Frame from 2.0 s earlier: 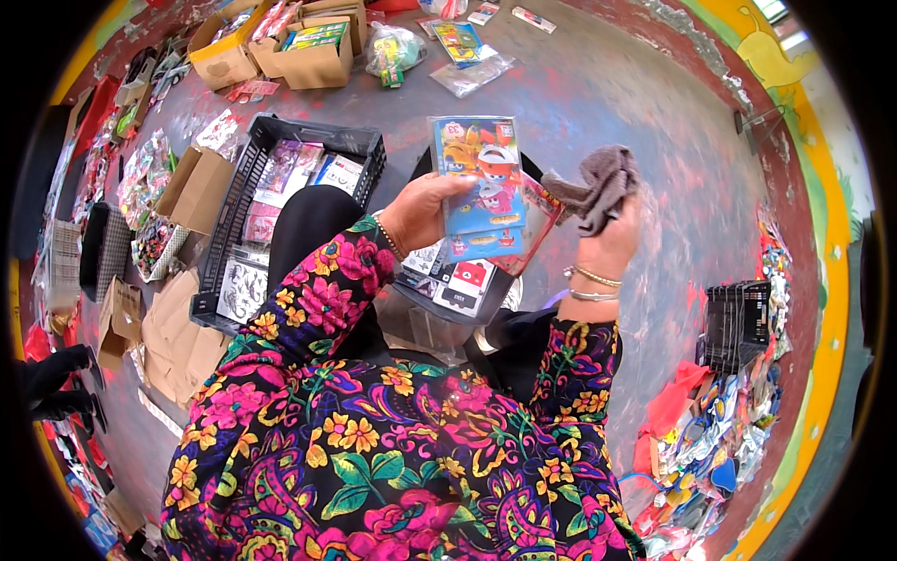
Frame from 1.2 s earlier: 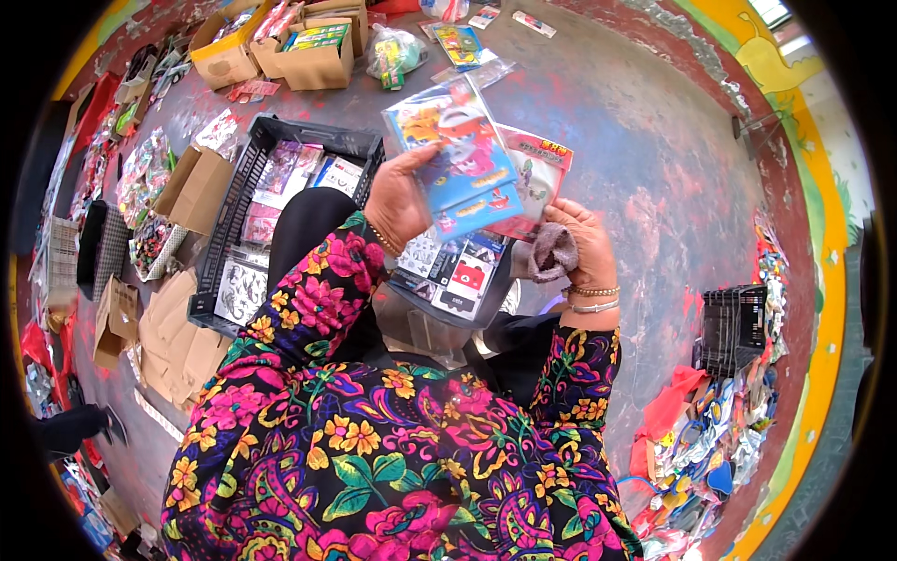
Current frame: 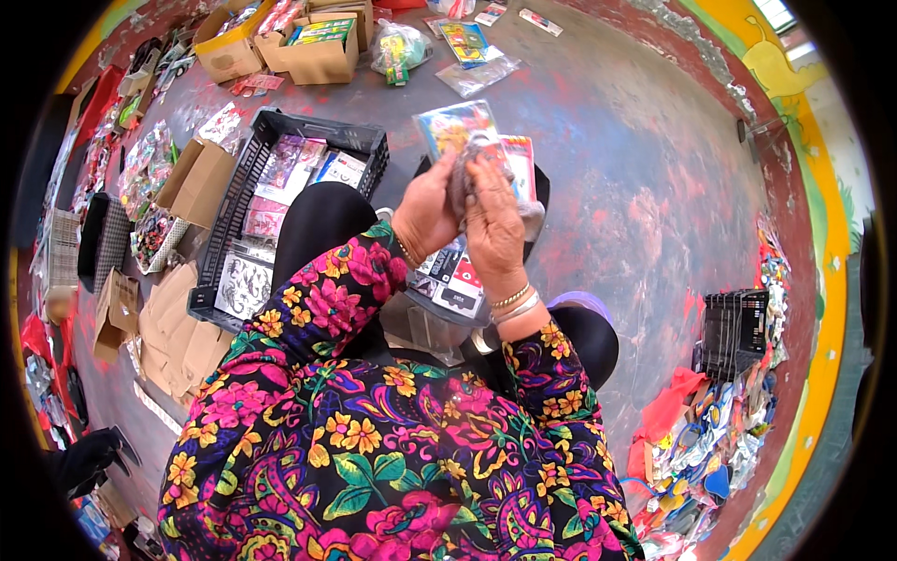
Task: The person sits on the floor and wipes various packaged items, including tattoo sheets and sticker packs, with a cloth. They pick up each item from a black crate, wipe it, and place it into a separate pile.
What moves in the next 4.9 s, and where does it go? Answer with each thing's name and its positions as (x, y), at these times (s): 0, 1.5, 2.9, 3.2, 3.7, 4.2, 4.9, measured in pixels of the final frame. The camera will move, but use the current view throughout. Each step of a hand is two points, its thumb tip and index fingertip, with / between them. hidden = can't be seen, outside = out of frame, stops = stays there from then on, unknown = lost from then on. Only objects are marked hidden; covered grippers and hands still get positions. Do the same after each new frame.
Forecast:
grey-brown cloth: (474, 168) (565, 190) (464, 190) (522, 175) (478, 175) (622, 180) (519, 253)
blue cartoon sticker packs: (460, 140) (473, 165) (495, 161) (494, 191) (510, 162) (498, 186) (454, 128)
pink-bordered tattoo pack: (516, 168) (523, 142) (546, 194) (549, 195) (555, 196) (542, 210) hidden
left hand: (452, 149)/(488, 154) (439, 138)/(474, 135) (469, 213)/(495, 178) (478, 239)/(506, 211) (477, 240)/(500, 221) (480, 190)/(507, 186) (417, 121)/(444, 108)
right hand: (474, 195)/(474, 165) (565, 182)/(571, 163) (481, 206)/(480, 173) (526, 189)/(533, 158) (505, 196)/(503, 169) (628, 186)/(632, 166) (520, 198)/(512, 203)

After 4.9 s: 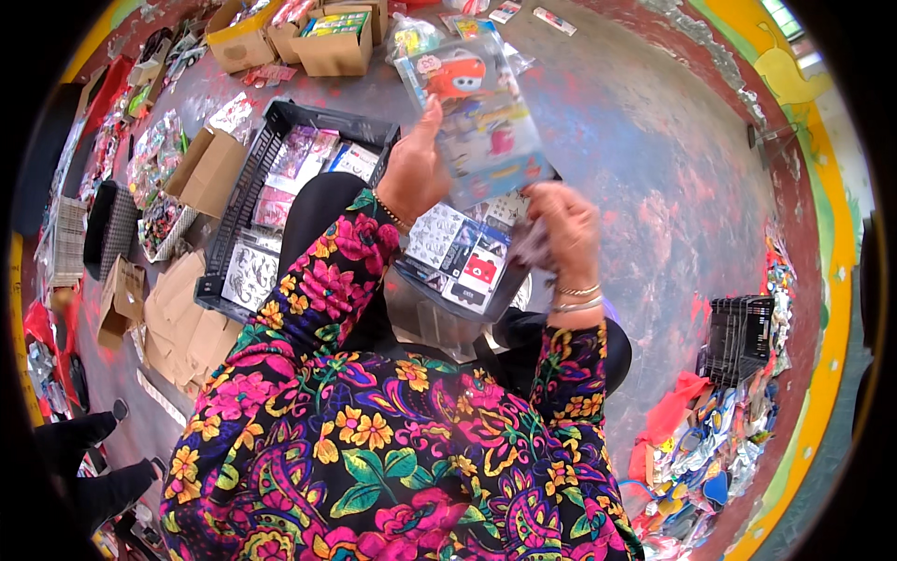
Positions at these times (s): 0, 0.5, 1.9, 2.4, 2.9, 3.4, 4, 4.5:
grey-brown cloth: (533, 245) (561, 239) hidden hidden hidden (565, 194) (566, 237) (563, 242)
blue cartoon sticker packs: (474, 118) (530, 149) (435, 278) (425, 274) (420, 272) (437, 260) stops
pink-bordered tattoo pack: hidden hidden (493, 124) (505, 123) (506, 128) (506, 143) (531, 162) (520, 175)
left hand: (434, 111)/(461, 99) (504, 130)/(520, 135) (440, 81)/(482, 81) (450, 85)/(490, 81) (446, 93)/(480, 88) (443, 98)/(477, 91) (518, 151)/(527, 149) (503, 146)/(515, 137)
right hand: (535, 191)/(527, 196) (558, 186)/(554, 178) (463, 264)/(460, 262) (448, 267)/(446, 261) (443, 276)/(440, 270) (560, 138)/(532, 152) (559, 183)/(548, 182) (554, 189)/(545, 193)

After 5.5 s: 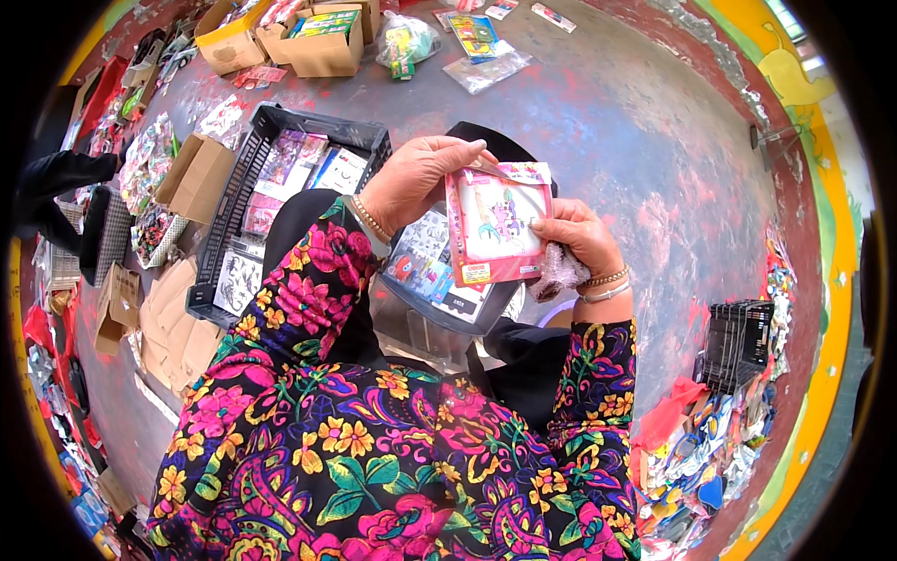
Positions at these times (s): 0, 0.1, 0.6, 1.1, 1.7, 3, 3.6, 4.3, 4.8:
grey-brown cloth: (559, 272) (558, 273) (517, 176) (496, 161) (493, 157) (563, 245) (557, 243) stops
pink-bordered tattoo pack: (500, 223) (500, 223) (496, 215) (488, 217) (495, 216) (476, 224) (472, 219) (471, 214) (475, 234)
left hand: (477, 142)/(495, 160) (476, 142)/(496, 160) (473, 153)/(490, 160) (475, 157)/(496, 150) (484, 191)/(505, 163) (469, 164)/(485, 157) (465, 163)/(476, 158) (461, 163)/(477, 158) (471, 173)/(485, 167)
right hand: (537, 220)/(531, 222) (537, 220)/(529, 223) (539, 157)/(538, 151) (513, 167)/(511, 150) (516, 166)/(510, 153) (544, 211)/(541, 180) (542, 194)/(543, 184) (547, 199)/(551, 186) (549, 189)/(552, 186)

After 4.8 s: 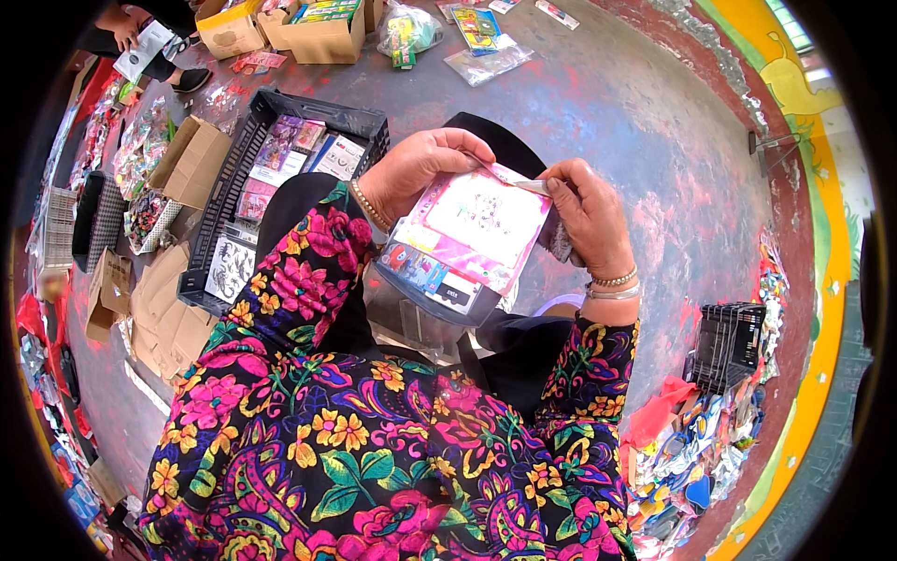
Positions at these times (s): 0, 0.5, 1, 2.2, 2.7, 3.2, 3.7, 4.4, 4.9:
grey-brown cloth: (558, 236) (555, 244) (547, 249) (536, 180) (492, 206) (566, 228) (554, 246) (542, 251) (512, 268)
pink-bordered tattoo pack: (476, 224) (482, 233) (478, 248) (479, 237) (470, 236) (487, 225) (492, 219) (488, 210) (472, 250)
left hand: (476, 163)/(489, 157) (495, 175)/(496, 167) (497, 215)/(490, 206) (489, 194)/(493, 190) (491, 198)/(494, 194) (493, 191)/(499, 192) (496, 182)/(496, 186) (491, 194)/(491, 188) (497, 173)/(493, 165)
right hand: (554, 182)/(557, 180) (545, 192)/(547, 189) (535, 202)/(538, 198) (548, 158)/(555, 165) (501, 167)/(511, 179) (569, 181)/(554, 177) (536, 204)/(534, 208) (527, 212)/(525, 195) (497, 241)/(491, 239)

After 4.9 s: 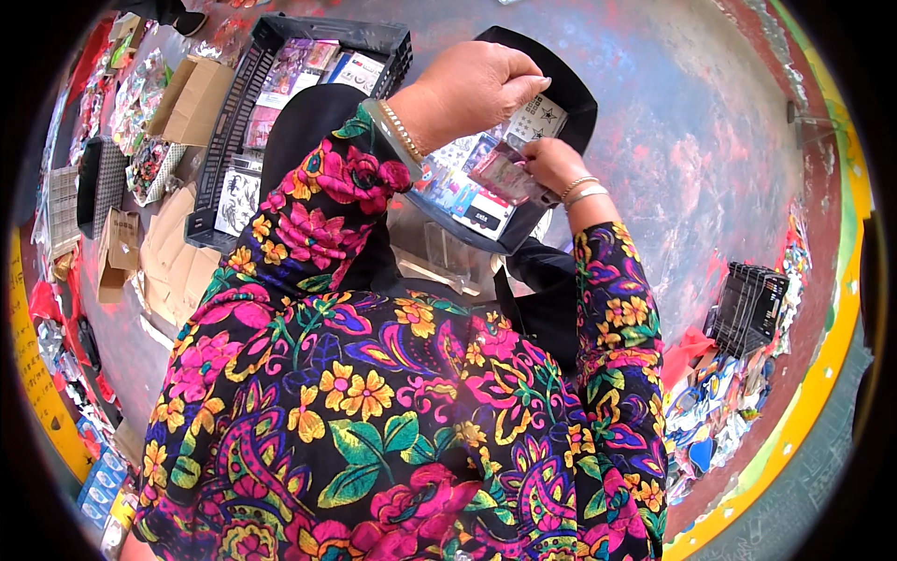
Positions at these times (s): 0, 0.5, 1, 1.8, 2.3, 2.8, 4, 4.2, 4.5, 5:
grey-brown cloth: (547, 194) hidden hidden hidden hidden (614, 114) (601, 111) (624, 136) (647, 127) (655, 173)
pink-bordered tattoo pack: (505, 171) (493, 217) hidden hidden (489, 217) stops
left hand: (542, 85)/(535, 76) (551, 115)/(551, 103) (555, 129)/(562, 119) (552, 140)/(557, 131) (547, 102)/(534, 78) (565, 91)/(574, 71) (579, 162)/(581, 151) (482, 81)/(484, 65) (280, 161)/(280, 162) (315, 165)/(306, 162)
right hand: (531, 163)/(525, 160) (502, 198)/(503, 193) (500, 196)/(503, 195) (477, 188)/(475, 186) (526, 91)/(513, 84) (653, 106)/(652, 90) (632, 104)/(618, 82) (659, 117)/(646, 98) (669, 134)/(677, 118) (656, 173)/(672, 153)

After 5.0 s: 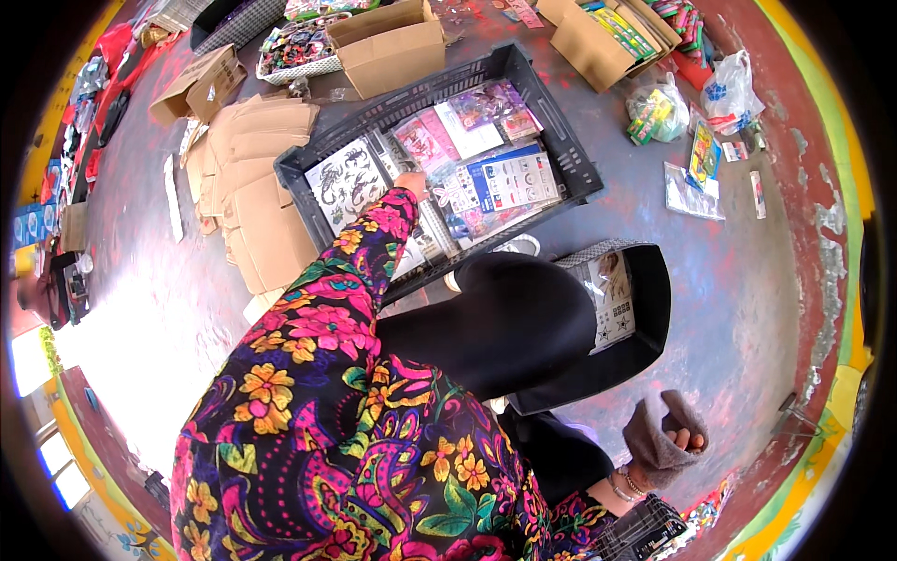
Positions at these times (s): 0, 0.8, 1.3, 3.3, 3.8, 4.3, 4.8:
grey-brown cloth: (662, 438) (646, 464) (644, 459) (660, 396) (704, 401) (696, 417) (692, 408)
purple sticker pack: (484, 104) (484, 104) (479, 116) (577, 92) (747, 322) (721, 326) (725, 346)
pink and red sticker pack: (426, 140) (415, 150) (463, 135) (663, 192) (762, 407) (732, 410) (724, 420)
left hand: (420, 195)/(415, 185) (412, 179)/(408, 192) (451, 146)/(450, 137) (532, 148)/(545, 119) (723, 376)/(740, 350) (718, 355)/(721, 335) (693, 388)/(713, 366)
right hand: (662, 437)/(682, 435) (673, 476)/(683, 451) (666, 450)/(667, 442) (695, 394)/(684, 362) (716, 373)/(728, 364) (716, 410)/(722, 399) (721, 392)/(721, 380)

